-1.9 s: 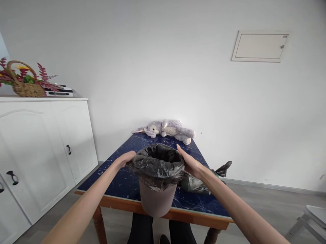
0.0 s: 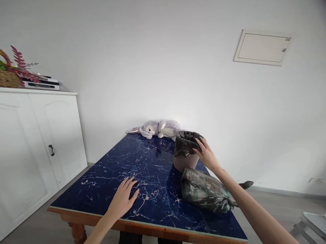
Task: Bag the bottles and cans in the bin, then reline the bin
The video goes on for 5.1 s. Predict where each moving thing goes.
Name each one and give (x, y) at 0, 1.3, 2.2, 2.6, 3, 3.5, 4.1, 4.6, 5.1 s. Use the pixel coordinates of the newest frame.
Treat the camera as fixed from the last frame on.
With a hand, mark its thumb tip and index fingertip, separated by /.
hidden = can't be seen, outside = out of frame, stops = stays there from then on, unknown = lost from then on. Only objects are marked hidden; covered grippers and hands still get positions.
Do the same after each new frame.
loose black plastic bag: (208, 191) (208, 191) (208, 191) (208, 191) (208, 191) (208, 191) (190, 187) (162, 183) (159, 178)
left hand: (138, 191)/(138, 182) (137, 190)/(138, 185) (130, 189)/(127, 199) (130, 189)/(127, 198) (130, 189)/(129, 198) (130, 190)/(129, 198) (132, 189)/(131, 196) (149, 197)/(151, 202) (161, 196)/(165, 190)
right hand: (195, 148)/(195, 140) (164, 198)/(160, 203) (165, 197)/(160, 203) (166, 197)/(161, 202) (166, 197)/(161, 202) (234, 204)/(235, 199) (214, 195)/(211, 189) (188, 194)/(185, 191) (173, 199)/(171, 202)

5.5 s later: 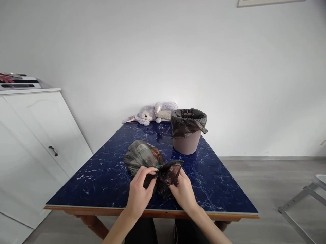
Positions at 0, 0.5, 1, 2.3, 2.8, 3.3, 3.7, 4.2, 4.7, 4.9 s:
loose black plastic bag: (150, 165) (147, 162) (148, 168) (145, 181) (138, 172) (135, 182) (134, 180) (140, 182) (135, 175) (134, 173)
clear water bottle with teal cap: hidden hidden hidden hidden hidden hidden hidden (124, 189) (54, 161) (49, 155)
left hand: (154, 176)/(158, 171) (135, 164)/(134, 164) (144, 178)/(148, 177) (110, 161)/(116, 165) (146, 201)/(154, 187) (116, 177)/(115, 171) (137, 183)/(127, 165) (111, 206)/(110, 190) (5, 153)/(9, 153) (0, 148)/(14, 153)
right hand: (169, 178)/(165, 174) (179, 172)/(178, 174) (171, 185)/(165, 183) (192, 201)/(185, 200) (157, 194)/(143, 185) (156, 199)/(149, 171) (152, 198)/(150, 180) (159, 189)/(155, 171) (161, 189)/(153, 169) (161, 189)/(153, 169)

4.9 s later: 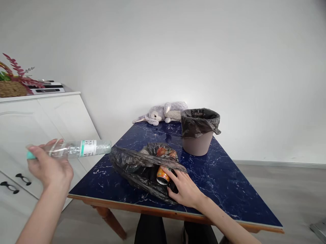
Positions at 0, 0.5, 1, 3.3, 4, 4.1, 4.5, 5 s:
loose black plastic bag: (145, 171) (142, 177) (141, 179) (138, 186) (139, 186) (137, 187) (146, 187) (141, 192)
clear water bottle with teal cap: (73, 149) (108, 147) stops
clear water bottle with teal cap: hidden (135, 168) (135, 168) (71, 160) (96, 159) stops
left hand: (38, 141)/(47, 146) (108, 135)/(104, 135) (101, 137)/(85, 133) (57, 148)/(53, 144) (96, 142)/(88, 137) (95, 143)/(83, 136) (130, 177)/(140, 174) (160, 185)/(170, 185)
right hand: (170, 188)/(163, 167) (170, 189)/(164, 174) (170, 189)/(164, 174) (171, 177)/(172, 159) (172, 177)/(171, 160) (171, 177)/(171, 160) (171, 177)/(170, 161) (172, 177)/(169, 164)

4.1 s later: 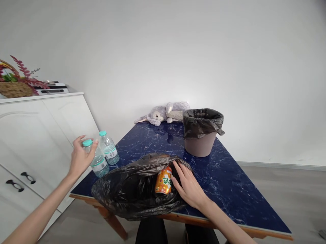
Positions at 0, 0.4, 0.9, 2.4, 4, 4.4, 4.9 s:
loose black plastic bag: (139, 186) (148, 187) (143, 192) (164, 195) (162, 185) (161, 183) (180, 192)
orange soda can: (164, 181) (164, 181) (167, 181) hidden (126, 146) stops
orange soda can: (164, 156) (164, 156) (164, 156) (164, 156) (172, 163) (169, 160) (175, 176)
left hand: (97, 142)/(85, 135) (132, 177)/(141, 174) (162, 185)/(172, 185) unknown
right hand: (173, 177)/(173, 160) (173, 177)/(172, 160) (174, 177)/(171, 164) (191, 184)/(189, 172) (186, 170)/(181, 154) (174, 165)/(169, 153) (188, 161)/(180, 159)

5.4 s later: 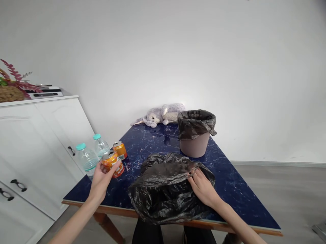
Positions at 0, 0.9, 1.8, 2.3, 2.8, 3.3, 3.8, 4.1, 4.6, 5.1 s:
loose black plastic bag: (169, 188) (169, 191) (168, 191) (167, 191) (168, 197) (177, 195) (176, 186) (171, 187) (184, 183) (183, 191)
left hand: (120, 160)/(112, 157) (123, 181)/(121, 175) (127, 173)/(127, 172) (151, 174)/(152, 163) (149, 193)/(154, 175) (154, 186)/(155, 171) (157, 179)/(152, 166) (149, 180)/(150, 167) (139, 183)/(144, 171) (134, 186)/(144, 181)
right hand: (187, 175)/(183, 168) (188, 178)/(182, 170) (189, 179)/(184, 172) (186, 178)/(185, 171) (204, 187)/(201, 187) (229, 189)/(229, 192) outside/(173, 202) (196, 209)/(179, 203) (241, 206)/(223, 192) (221, 221)/(210, 193)

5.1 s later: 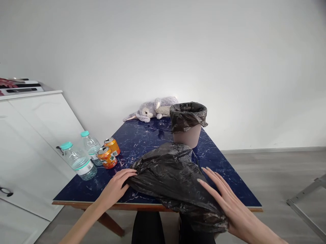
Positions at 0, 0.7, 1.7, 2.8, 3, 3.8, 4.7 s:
loose black plastic bag: (176, 182) (178, 185) (170, 176) (162, 175) (161, 176) (161, 180) (184, 172)
left hand: (128, 182)/(137, 176) (124, 184)/(129, 181) (131, 182)/(128, 188) (142, 192)/(149, 175) (130, 187)/(133, 171) (118, 196)/(121, 196) (171, 183)/(177, 171)
right hand: (211, 207)/(200, 183) (230, 200)/(221, 173) (198, 164)/(196, 164) (168, 168)/(169, 158) (168, 169)/(168, 158) (170, 169)/(168, 159) (176, 165)/(172, 165)

